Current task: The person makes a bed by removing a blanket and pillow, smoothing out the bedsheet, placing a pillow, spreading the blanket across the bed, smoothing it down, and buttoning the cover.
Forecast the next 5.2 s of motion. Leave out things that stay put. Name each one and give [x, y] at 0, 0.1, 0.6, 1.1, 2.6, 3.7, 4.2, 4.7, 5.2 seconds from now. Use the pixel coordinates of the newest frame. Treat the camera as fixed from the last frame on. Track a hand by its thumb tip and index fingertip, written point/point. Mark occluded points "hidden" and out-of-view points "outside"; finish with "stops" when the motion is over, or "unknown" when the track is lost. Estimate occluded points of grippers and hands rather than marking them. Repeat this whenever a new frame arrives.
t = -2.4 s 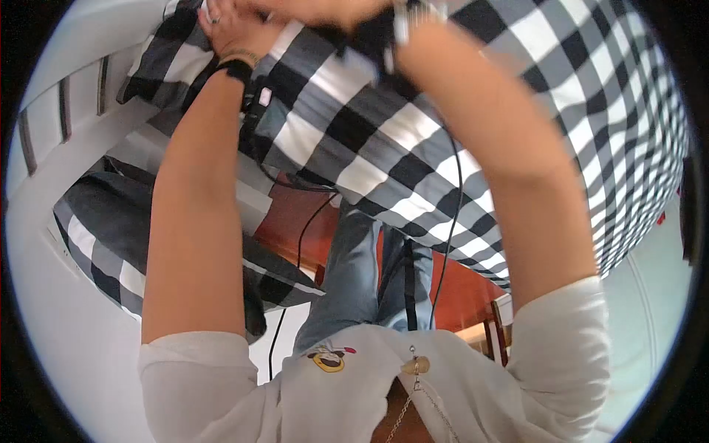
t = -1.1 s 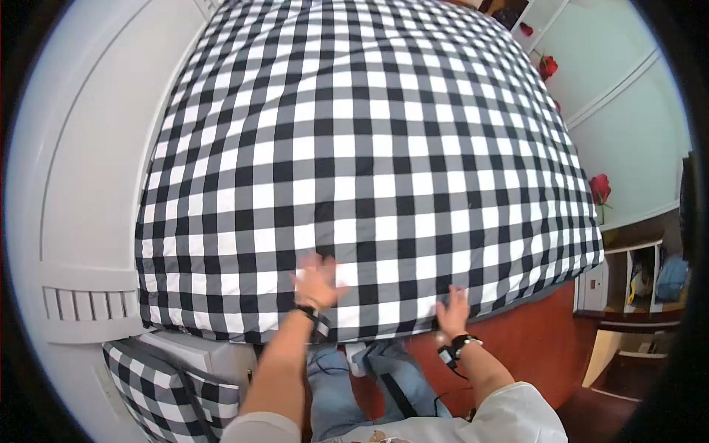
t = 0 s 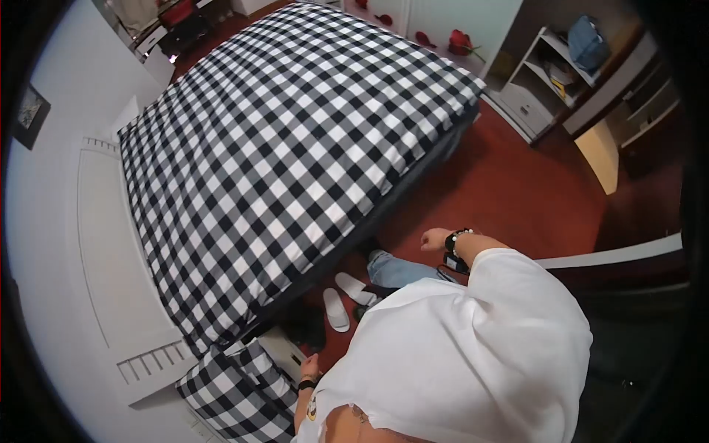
black and white checkered duvet: [271, 127] [271, 127] [271, 127] [271, 127] [343, 94] [312, 138] [313, 144] [312, 139] [313, 138]
left hand: [316, 351]/[319, 354] [317, 352]/[315, 356] [396, 238]/[386, 244] [392, 176]/[386, 184] [409, 163]/[401, 162] [323, 156]/[318, 151] [324, 155]/[320, 155] [317, 151]/[314, 157] [316, 153]/[314, 157]
right hand: [424, 245]/[424, 241] [438, 249]/[438, 244] [497, 194]/[497, 194] [485, 128]/[484, 131] [450, 73]/[448, 67] [383, 175]/[371, 178] [329, 155]/[316, 143] stops

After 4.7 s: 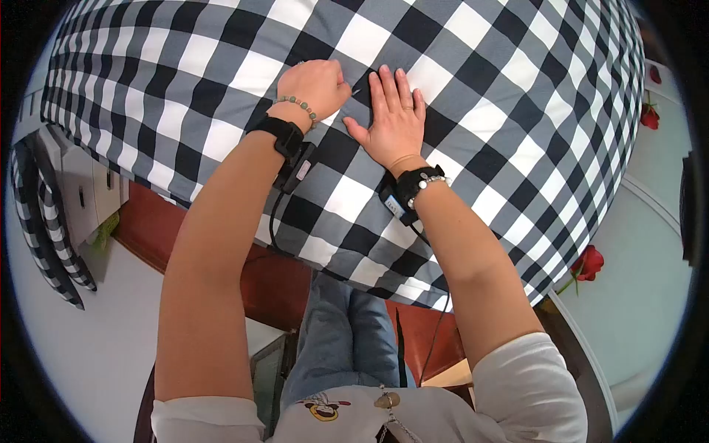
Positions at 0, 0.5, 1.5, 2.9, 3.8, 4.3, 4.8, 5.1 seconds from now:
black and white checkered duvet: [388, 55] [387, 59] [382, 57] [398, 58] [321, 58] [321, 58] [357, 64] [365, 68]
left hand: [347, 86]/[333, 80] [344, 83]/[333, 80] [331, 102]/[348, 89] [352, 88]/[340, 73] [230, 216]/[209, 153] [229, 215]/[211, 153] unknown
right hand: [350, 116]/[375, 72] [350, 117]/[373, 73] [349, 117]/[372, 74] [351, 118]/[372, 75] [289, 183]/[290, 171] [276, 271]/[289, 265] [354, 71]/[364, 50] [358, 68]/[364, 55]

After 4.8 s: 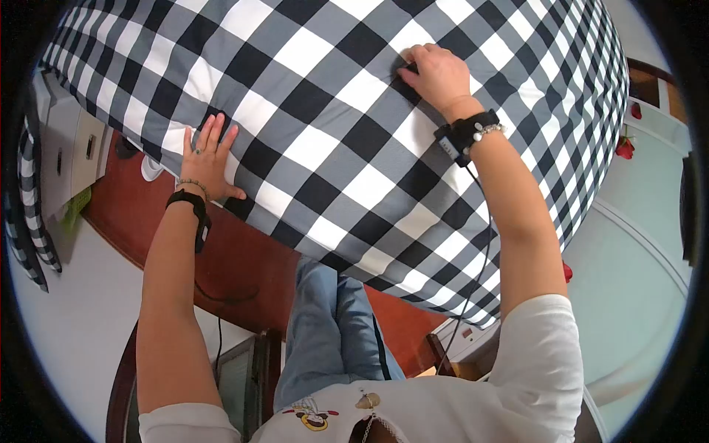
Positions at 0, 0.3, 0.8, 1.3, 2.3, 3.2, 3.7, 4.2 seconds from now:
right hand: [401, 71]/[413, 56] [404, 69]/[412, 60] [350, 147]/[355, 144] [370, 122]/[372, 111] [303, 182]/[300, 150] [248, 173]/[246, 144] [163, 213]/[160, 197] [130, 27]/[139, 17]

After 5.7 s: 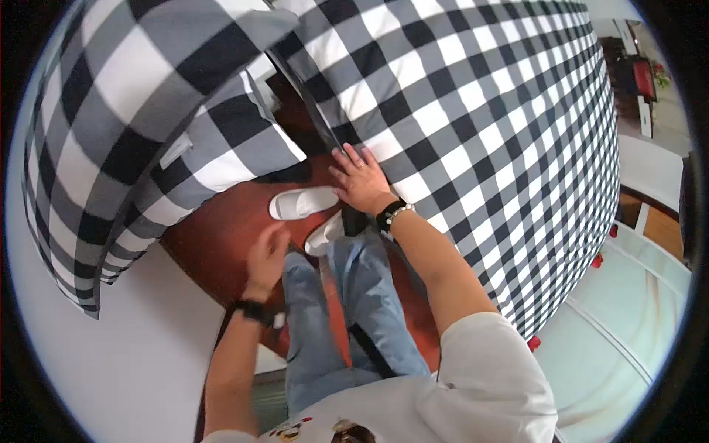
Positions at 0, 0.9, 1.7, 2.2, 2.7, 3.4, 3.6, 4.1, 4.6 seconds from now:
black and white checkered duvet: [510, 122] [503, 123] [498, 132] [498, 146] [497, 149] [502, 141] [499, 139] [497, 119] [497, 108]
left hand: [286, 233]/[281, 225] [369, 111]/[356, 96] [357, 109]/[355, 97] [368, 130]/[379, 116] [369, 127]/[363, 121] [366, 118]/[357, 110] [366, 114]/[357, 108] [375, 97]/[366, 88] [357, 69]/[351, 58]
right hand: [341, 184]/[339, 161] [379, 173]/[367, 150] [379, 163]/[375, 140] [374, 136]/[381, 102] stops

